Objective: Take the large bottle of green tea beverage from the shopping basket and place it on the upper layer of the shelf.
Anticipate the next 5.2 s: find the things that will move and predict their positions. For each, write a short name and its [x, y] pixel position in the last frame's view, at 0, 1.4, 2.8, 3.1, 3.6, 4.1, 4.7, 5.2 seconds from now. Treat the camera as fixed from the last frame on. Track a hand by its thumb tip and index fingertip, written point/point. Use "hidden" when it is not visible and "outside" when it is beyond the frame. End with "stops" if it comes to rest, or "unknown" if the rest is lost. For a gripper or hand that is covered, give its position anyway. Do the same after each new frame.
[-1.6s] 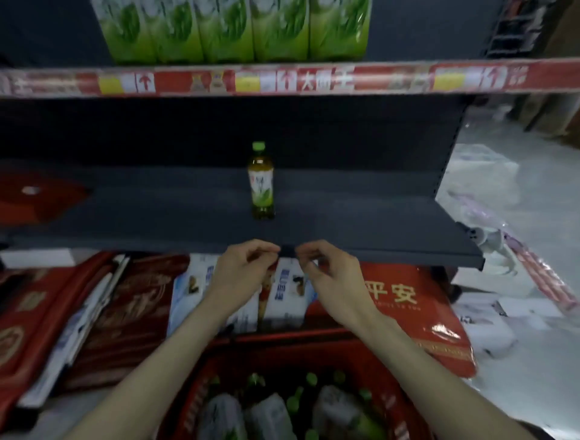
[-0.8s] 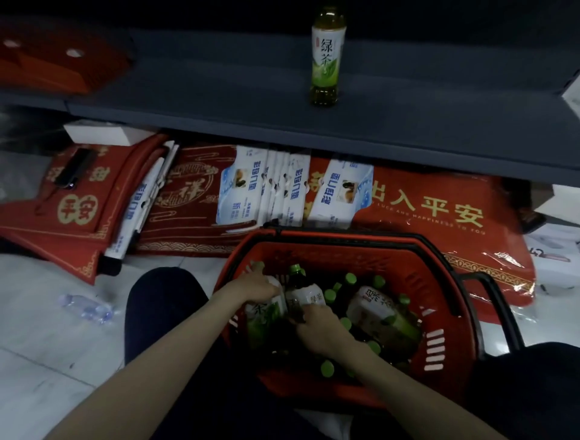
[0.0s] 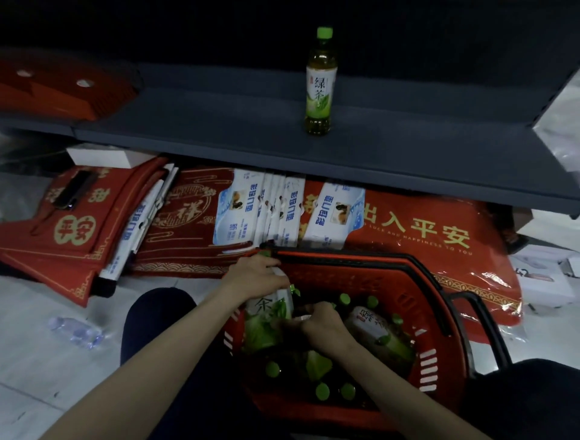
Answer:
large green tea bottle: [267, 310] outside outside outside outside outside stops
large green tea bottle: [311, 347] [311, 347] [311, 347] [311, 347] [311, 347] [311, 347] [311, 347] [316, 336]
left hand: [294, 280]/[283, 260] outside outside outside outside outside [354, 247]/[360, 229] [306, 307]/[277, 281]
right hand: [272, 321]/[291, 335] outside outside outside outside outside [385, 241]/[377, 240] [339, 314]/[337, 309]

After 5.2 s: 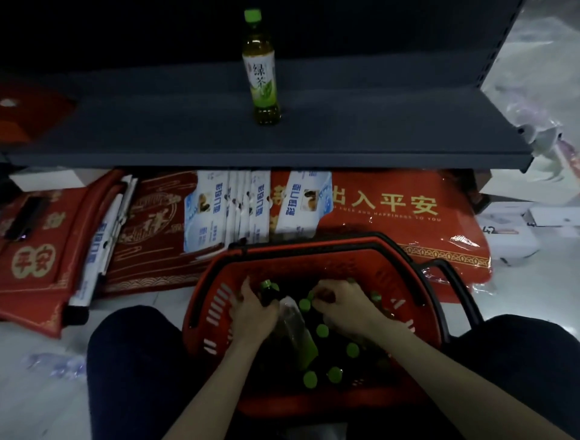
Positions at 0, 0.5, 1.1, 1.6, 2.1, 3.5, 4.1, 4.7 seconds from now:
large green tea bottle: [294, 328] [282, 324] [281, 319] [301, 270] [422, 90] hidden outside outside
left hand: [282, 300]/[252, 279] [298, 304]/[266, 297] [295, 298]/[264, 303] [330, 240]/[288, 248] [415, 151]/[397, 107] outside outside outside
right hand: [315, 302]/[313, 298] [307, 335]/[304, 326] [284, 325]/[292, 304] [294, 281]/[307, 253] [402, 133]/[394, 122] outside outside outside

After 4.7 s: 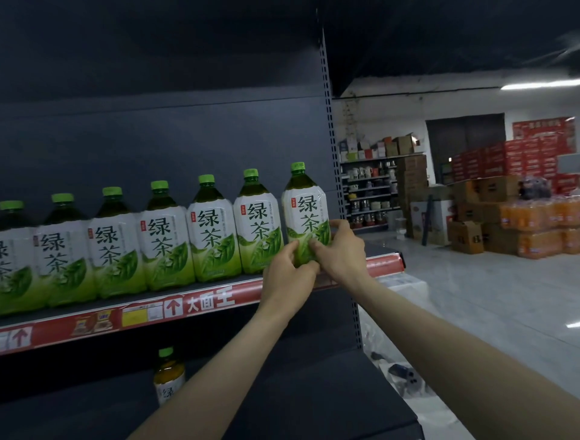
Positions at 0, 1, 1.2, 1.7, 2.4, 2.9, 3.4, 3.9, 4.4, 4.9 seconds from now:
left hand: [318, 266]/[303, 237] [285, 307]/[291, 293] [278, 376]/[285, 364] outside outside outside outside outside outside outside/[260, 351]
right hand: [312, 239]/[330, 226] [312, 310]/[311, 295] [304, 386]/[300, 365] outside outside outside outside outside outside outside

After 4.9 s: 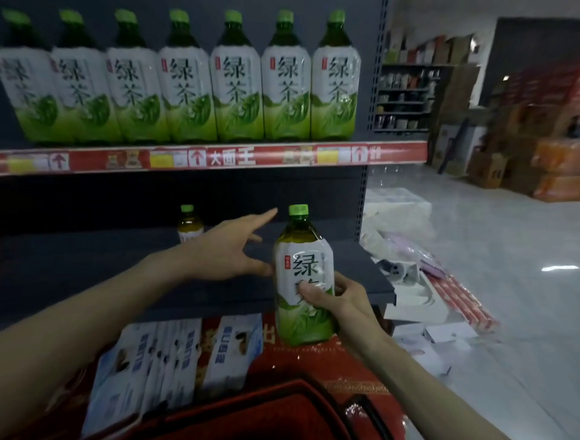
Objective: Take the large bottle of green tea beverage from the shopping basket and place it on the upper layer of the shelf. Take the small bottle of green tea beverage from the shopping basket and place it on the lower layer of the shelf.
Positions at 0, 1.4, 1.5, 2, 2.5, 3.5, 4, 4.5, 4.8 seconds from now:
large green tea bottle: [304, 279] [386, 100] [387, 99] [381, 99] [381, 98] [374, 100] stops
left hand: [275, 275]/[277, 206] [374, 105]/[367, 72] [377, 106]/[368, 70] [387, 132]/[377, 100] [389, 143]/[402, 106] [321, 184]/[328, 172] [201, 360]/[210, 353] outside outside
right hand: [297, 291]/[299, 277] [387, 97]/[404, 80] [388, 97]/[401, 83] [381, 84]/[395, 92] [386, 107]/[406, 105] [347, 175]/[344, 165] [236, 374]/[226, 364] outside outside

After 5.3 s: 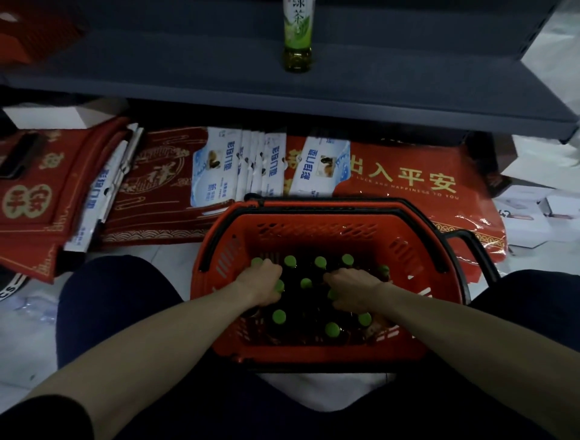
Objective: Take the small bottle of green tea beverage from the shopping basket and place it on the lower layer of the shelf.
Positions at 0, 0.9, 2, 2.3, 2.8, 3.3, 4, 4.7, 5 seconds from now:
small green tea bottle: [279, 298] [285, 263] [320, 37] [314, 23] [325, 26] [322, 36] [332, 34] [330, 34] [330, 28]
small green tea bottle: [333, 299] [353, 260] [387, 58] [377, 22] [366, 19] [365, 24] [372, 20] [368, 17] [364, 13]
left hand: [274, 291]/[272, 284] [294, 234]/[284, 228] outside outside outside [334, 71]/[306, 42] [332, 58]/[319, 43] [326, 61]/[329, 36] [338, 61]/[339, 41]
right hand: [339, 298]/[334, 288] [350, 237]/[357, 230] outside/[429, 6] outside outside [347, 62]/[368, 50] [351, 54]/[374, 48] [350, 49]/[372, 43] [370, 60]/[384, 46]

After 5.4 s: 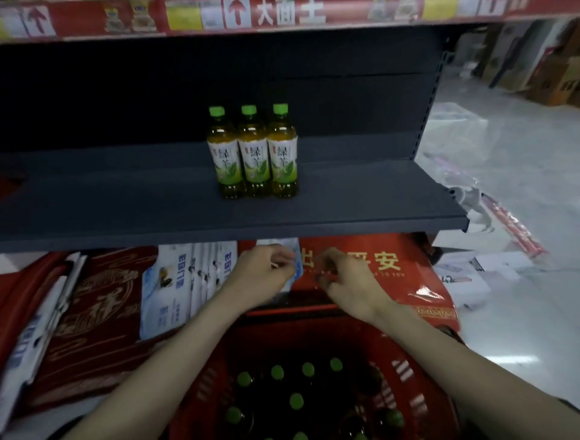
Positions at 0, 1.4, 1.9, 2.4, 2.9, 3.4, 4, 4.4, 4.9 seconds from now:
small green tea bottle: [278, 384] [279, 390] [283, 368] [290, 305] [306, 205] [317, 157] [318, 159] [313, 164] [317, 153]
small green tea bottle: [336, 377] [344, 379] [343, 357] [347, 304] [363, 202] [360, 158] [353, 159] [348, 164] [348, 154]
left hand: [293, 264]/[298, 257] [278, 380]/[274, 377] [281, 349]/[279, 337] [281, 275]/[276, 268] [291, 170]/[295, 166] [298, 129]/[311, 102] [319, 138]/[302, 111] [315, 211]/[296, 192] [315, 195]/[301, 184]
right hand: [322, 278]/[316, 267] [346, 374]/[336, 353] [340, 333]/[343, 324] [342, 267]/[347, 266] [365, 159]/[369, 161] [357, 118]/[358, 120] [347, 130]/[360, 115] [338, 209]/[354, 188] [339, 196]/[354, 183]

